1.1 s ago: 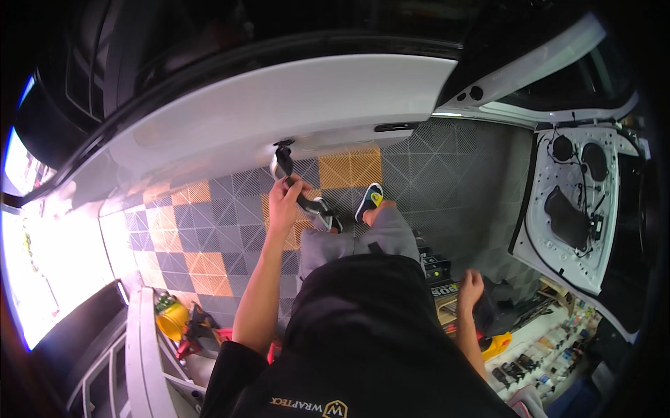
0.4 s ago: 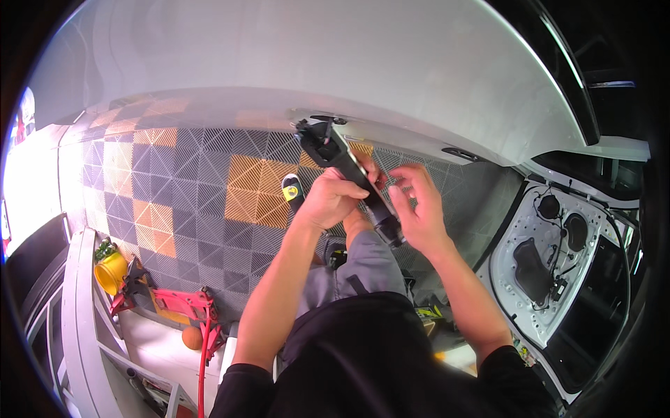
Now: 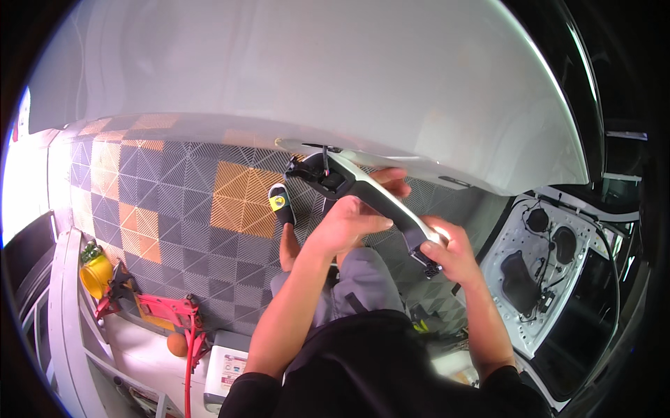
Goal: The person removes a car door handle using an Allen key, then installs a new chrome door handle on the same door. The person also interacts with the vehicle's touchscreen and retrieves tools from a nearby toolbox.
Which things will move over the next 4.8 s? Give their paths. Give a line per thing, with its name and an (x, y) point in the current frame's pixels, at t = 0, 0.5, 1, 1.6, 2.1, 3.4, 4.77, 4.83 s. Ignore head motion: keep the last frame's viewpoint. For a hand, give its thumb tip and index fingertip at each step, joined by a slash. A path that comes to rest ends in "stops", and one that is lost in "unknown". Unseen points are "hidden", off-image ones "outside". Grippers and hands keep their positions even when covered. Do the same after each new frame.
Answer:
chrome and black car door handle: (372, 201) (392, 208) (401, 219) (399, 211) (396, 206) (398, 208) (414, 225) (404, 220)
left hand: (388, 224)/(399, 176) (399, 232)/(394, 199) (401, 239)/(393, 199) (392, 226)/(386, 183) (394, 220)/(387, 174) (392, 229)/(383, 197) (404, 254)/(380, 234) (386, 236)/(366, 225)
right hand: (420, 246)/(414, 226) (456, 210)/(436, 229) (476, 211)/(454, 228) (463, 230)/(434, 218) (462, 238)/(438, 209) (472, 261)/(444, 210) (460, 277)/(454, 225) (453, 270)/(446, 223)

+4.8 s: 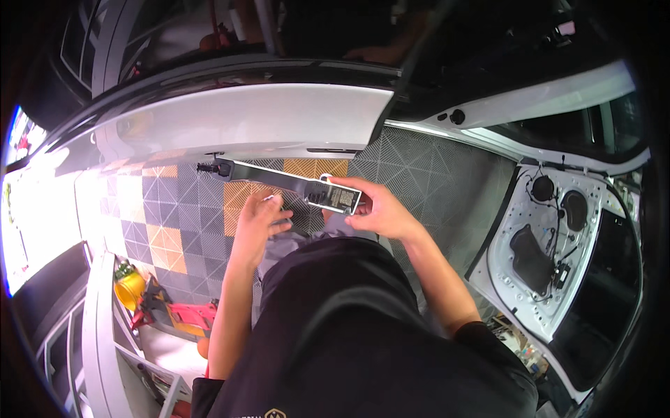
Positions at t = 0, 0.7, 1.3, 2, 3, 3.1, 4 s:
chrome and black car door handle: (283, 182) (279, 169) (252, 149) (245, 135) (233, 130) stops
left hand: (276, 196)/(276, 194) (261, 166)/(264, 153) (244, 144)/(249, 137) (250, 135)/(251, 123) (250, 135)/(248, 131) (251, 136)/(248, 130) (251, 146)/(242, 134)
right hand: (348, 221)/(331, 180) (341, 208)/(349, 195) (335, 346)/(337, 343) (384, 345)/(383, 343) (336, 340)/(336, 336) (336, 339)/(336, 335) (348, 336)/(350, 333)

